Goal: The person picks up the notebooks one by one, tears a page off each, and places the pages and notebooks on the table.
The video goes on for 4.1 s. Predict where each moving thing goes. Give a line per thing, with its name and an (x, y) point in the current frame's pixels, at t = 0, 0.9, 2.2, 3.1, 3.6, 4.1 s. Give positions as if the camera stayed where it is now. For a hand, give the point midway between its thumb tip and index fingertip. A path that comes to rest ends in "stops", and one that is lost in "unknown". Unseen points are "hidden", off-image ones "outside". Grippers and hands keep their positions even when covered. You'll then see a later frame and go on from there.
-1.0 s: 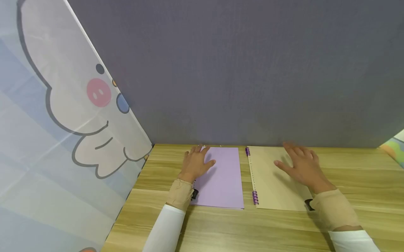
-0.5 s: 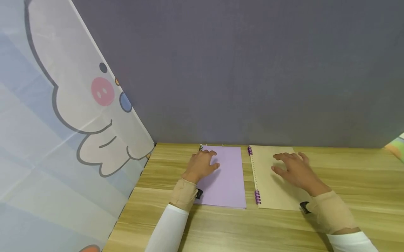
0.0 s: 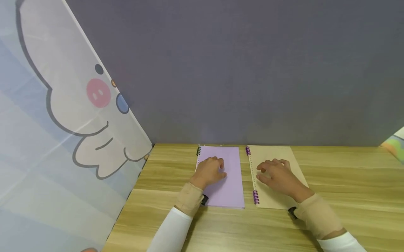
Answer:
left hand: (224, 175) (235, 193) (236, 198) (238, 192) (236, 171) (235, 170)
right hand: (260, 176) (248, 187) (249, 188) (246, 190) (243, 182) (239, 182)

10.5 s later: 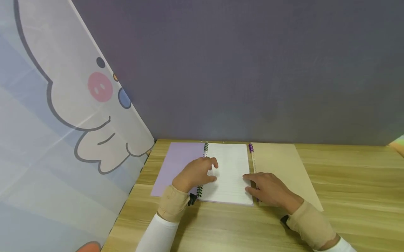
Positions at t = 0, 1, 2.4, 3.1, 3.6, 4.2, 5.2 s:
left hand: (216, 177) (222, 198) (214, 198) (218, 201) (218, 190) (202, 169) (201, 168)
right hand: (247, 186) (247, 186) (248, 177) (246, 177) (244, 178) (249, 172) (240, 170)

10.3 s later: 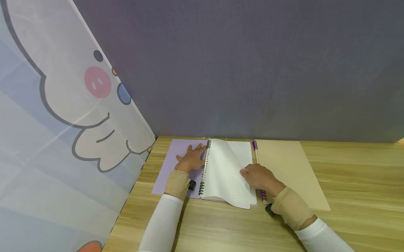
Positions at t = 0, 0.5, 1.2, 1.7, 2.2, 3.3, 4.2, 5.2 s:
right hand: (244, 175) (244, 174) (243, 175) (244, 177) (245, 179) (246, 180) (250, 188) (249, 187)

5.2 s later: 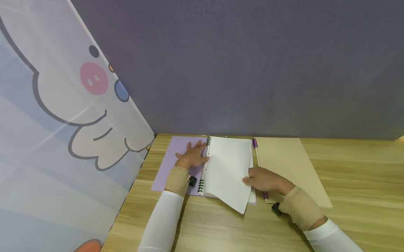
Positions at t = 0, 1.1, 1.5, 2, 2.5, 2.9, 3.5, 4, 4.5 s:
white lined page: (228, 173) (230, 171) (231, 173) (232, 174) (234, 176) (236, 177) stops
right hand: (249, 185) (246, 187) (248, 193) (249, 191) (251, 198) (254, 203) stops

